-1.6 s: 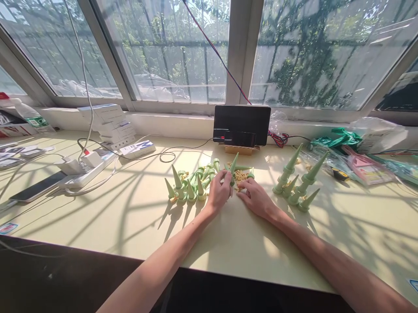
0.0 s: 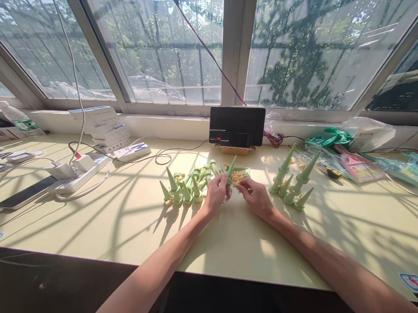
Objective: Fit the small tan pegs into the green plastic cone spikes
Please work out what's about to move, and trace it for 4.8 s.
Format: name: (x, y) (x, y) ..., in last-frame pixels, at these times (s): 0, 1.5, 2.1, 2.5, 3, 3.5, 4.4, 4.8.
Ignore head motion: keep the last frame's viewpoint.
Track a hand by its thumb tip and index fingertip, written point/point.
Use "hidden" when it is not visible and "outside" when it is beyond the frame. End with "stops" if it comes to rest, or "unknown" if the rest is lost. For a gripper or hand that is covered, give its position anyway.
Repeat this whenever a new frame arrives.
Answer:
left hand: (230, 172)/(229, 185) (235, 180)/(234, 181) stops

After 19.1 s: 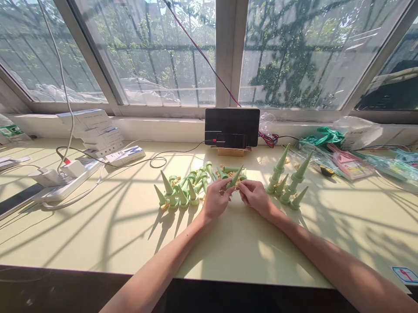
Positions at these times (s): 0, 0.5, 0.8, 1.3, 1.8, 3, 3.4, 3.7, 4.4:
left hand: (235, 187)/(237, 180) (236, 188)/(237, 180) (236, 190)/(238, 179) (236, 189)/(238, 180) (235, 189)/(236, 182) (235, 189)/(239, 182) (234, 190)/(238, 189) (236, 190)/(239, 185) (236, 190)/(238, 181)

